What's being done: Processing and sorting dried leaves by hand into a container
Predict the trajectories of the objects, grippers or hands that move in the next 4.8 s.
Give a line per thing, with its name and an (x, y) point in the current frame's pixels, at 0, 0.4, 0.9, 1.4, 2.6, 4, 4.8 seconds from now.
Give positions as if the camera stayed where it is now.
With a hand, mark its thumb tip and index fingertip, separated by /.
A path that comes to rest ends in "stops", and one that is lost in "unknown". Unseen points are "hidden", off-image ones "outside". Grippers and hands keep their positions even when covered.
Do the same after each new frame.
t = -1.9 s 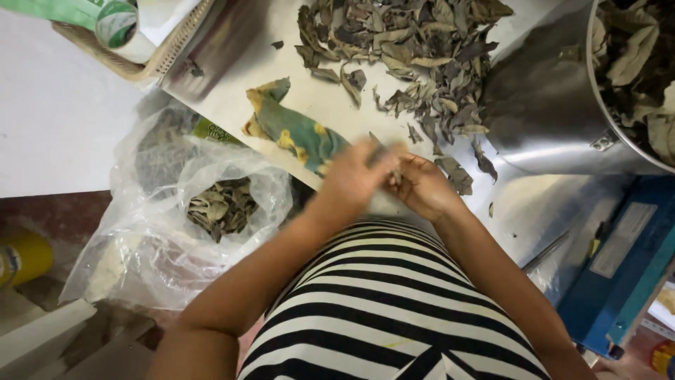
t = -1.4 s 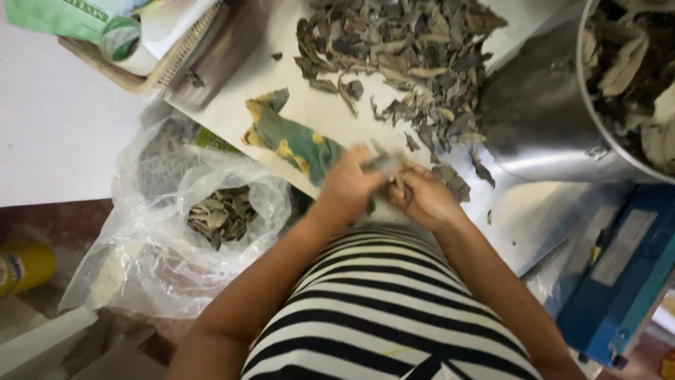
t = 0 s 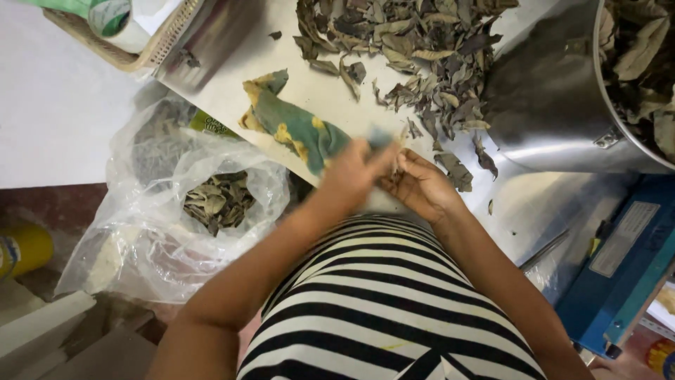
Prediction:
long curled dried leaf: (397, 160) (404, 152) (394, 159) (392, 160) (392, 158) (399, 148) (366, 144)
left hand: (374, 172)/(391, 148) (367, 177)/(369, 136) (367, 163)/(351, 138) (383, 189)/(373, 179) (372, 180)/(368, 171) (384, 183)/(376, 165) (342, 132)/(341, 127)
right hand: (398, 162)/(392, 153) (400, 157)/(400, 152) (392, 165)/(398, 159) (385, 174)/(389, 169) (392, 164)/(391, 160) (392, 159)/(393, 159) (392, 171)/(390, 163)

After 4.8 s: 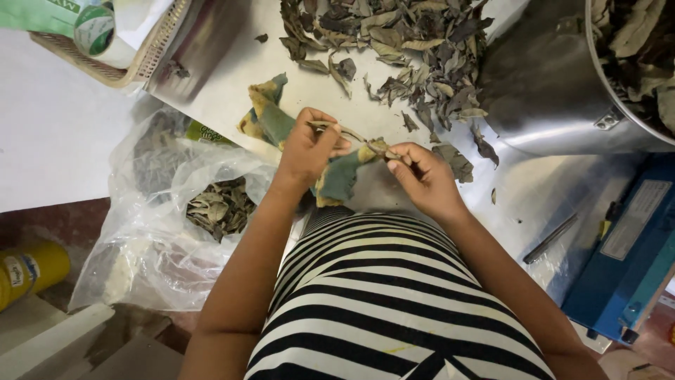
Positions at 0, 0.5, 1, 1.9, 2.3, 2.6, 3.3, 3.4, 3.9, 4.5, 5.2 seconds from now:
green and yellow cloth: (290, 137) (290, 137) (290, 137) (294, 137) (297, 143) (295, 136) (302, 135) (310, 132) (312, 132) (310, 139) (327, 129)
long curled dried leaf: (361, 138) (365, 144) (364, 149) (388, 144) (396, 165) (385, 163) (397, 157) hidden hidden hidden hidden
small narrow dried leaf: hidden hidden hidden (410, 130) (410, 130) (410, 130) (410, 130) (410, 130) (410, 130) (409, 130) (410, 161)
left hand: (336, 128)/(334, 123) (347, 134)/(340, 129) (350, 137)/(344, 134) (347, 156)/(357, 129) (379, 179)/(398, 153) (344, 151)/(350, 130) (368, 157)/(383, 135) (392, 174)/(410, 152) (312, 156)/(311, 134) (326, 163)/(319, 136) (385, 179)/(390, 164)
right hand: (389, 165)/(386, 156) (389, 159)/(385, 150) (394, 163)/(384, 159) (399, 158)/(390, 163) (387, 169)/(395, 187) (404, 165)/(402, 178) (415, 166)/(407, 166) (407, 172)/(401, 173) (671, 155)/(635, 187) (425, 146)/(426, 133) (396, 163)/(399, 164)

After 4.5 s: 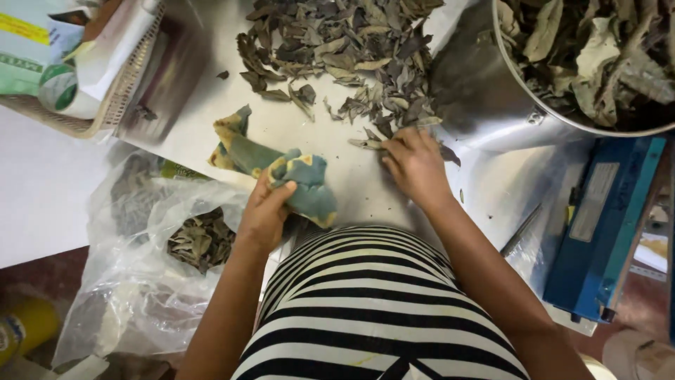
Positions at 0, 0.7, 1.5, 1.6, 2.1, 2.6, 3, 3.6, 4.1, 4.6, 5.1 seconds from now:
green and yellow cloth: (272, 166) (286, 154) (278, 157) (279, 157) (279, 157) (277, 162) (278, 162) (281, 164) (284, 164) (277, 160) (272, 156)
small narrow dried leaf: (371, 145) (374, 174) (360, 170) (358, 173) (357, 175) (354, 176) (356, 181) (363, 177) (363, 178) (364, 195) (480, 166)
left hand: (294, 185)/(285, 161) (353, 193)/(355, 178) (354, 177)/(343, 156) (358, 177)/(345, 160) (352, 186)/(341, 164) (348, 185)/(338, 169) (352, 196)/(340, 172) (355, 203)/(363, 185) (352, 216)/(360, 204) (347, 193)/(348, 167) (301, 194)/(300, 168)
right hand: (387, 157)/(386, 146) (360, 177)/(362, 177) (368, 169)/(365, 167) (356, 179)/(357, 174) (361, 183)/(356, 177) (362, 178)/(357, 173) (356, 188)/(355, 175) (354, 185)/(353, 167) (369, 189)/(352, 167) (366, 196)/(354, 177) (496, 166)/(477, 142)

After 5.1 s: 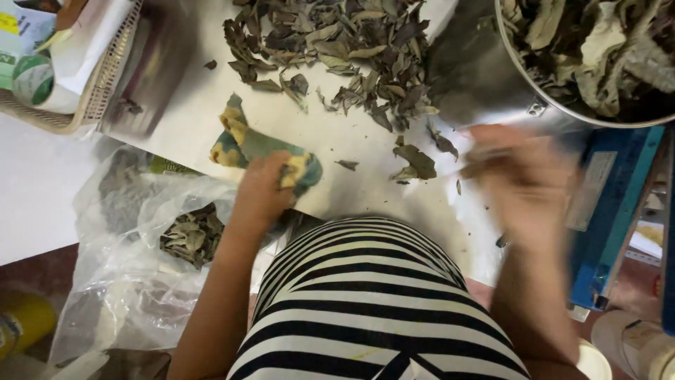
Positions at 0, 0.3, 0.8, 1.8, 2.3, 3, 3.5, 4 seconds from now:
green and yellow cloth: (264, 151) (263, 150) (262, 150) (259, 153) (260, 151) (250, 157) (264, 155) (270, 157)
small folded dried leaf: hidden hidden hidden hidden hidden (332, 156) (329, 165) (334, 172)
left hand: (295, 190)/(294, 163) (295, 191)/(284, 172) (296, 187)/(284, 170) (302, 189)/(285, 170) (308, 188)/(288, 168) (293, 145)/(293, 142) (334, 172)/(315, 143) (338, 180)/(327, 154)
right hand: (497, 161)/(478, 136) (617, 64)/(601, 47) (405, 179)/(395, 170) (352, 104)/(338, 97) (341, 60)/(338, 53) (344, 164)/(336, 157) (332, 178)/(334, 164) (344, 178)/(333, 177)

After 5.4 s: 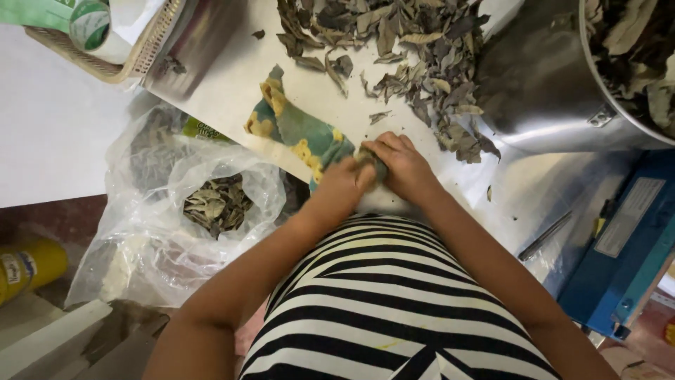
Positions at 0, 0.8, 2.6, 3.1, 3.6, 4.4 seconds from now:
left hand: (365, 178)/(366, 176) (338, 167)/(340, 152) (350, 187)/(355, 160) (294, 188)/(274, 177) (141, 169)/(128, 170) (206, 194)/(196, 179)
right hand: (380, 168)/(366, 146) (378, 168)/(373, 162) unknown

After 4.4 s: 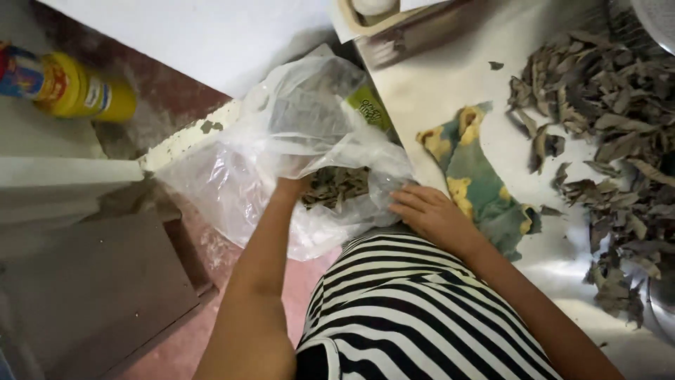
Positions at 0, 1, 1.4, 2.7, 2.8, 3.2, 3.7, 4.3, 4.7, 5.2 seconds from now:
clear plastic bag of leaves: (295, 164) (296, 160) (300, 161) (328, 142) stops
handful of dried leaves: hidden hidden (321, 182) (352, 195) (364, 190) (548, 228) (529, 174) (571, 213) (651, 240) (651, 240)
pile of dried leaves: (606, 142) (606, 142) (606, 142) (606, 142) (606, 142) (606, 142) (625, 128) (641, 119) stops
left hand: (331, 166)/(325, 144) (360, 198)/(369, 161) (321, 188)/(331, 153) (329, 200)/(345, 189) (342, 194)/(365, 180) (519, 218)/(556, 219) (508, 176)/(529, 166) (547, 219)/(578, 204) (611, 228)/(646, 214) (495, 235)/(512, 223)
right hand: (403, 222)/(394, 211) (408, 216)/(398, 213) (407, 216)/(400, 214) (487, 228)/(474, 220) (525, 237)/(514, 227) (636, 314)/outside (559, 201)/(648, 184) (622, 238)/(661, 227) (605, 301)/(620, 293) (609, 241)/(612, 230)

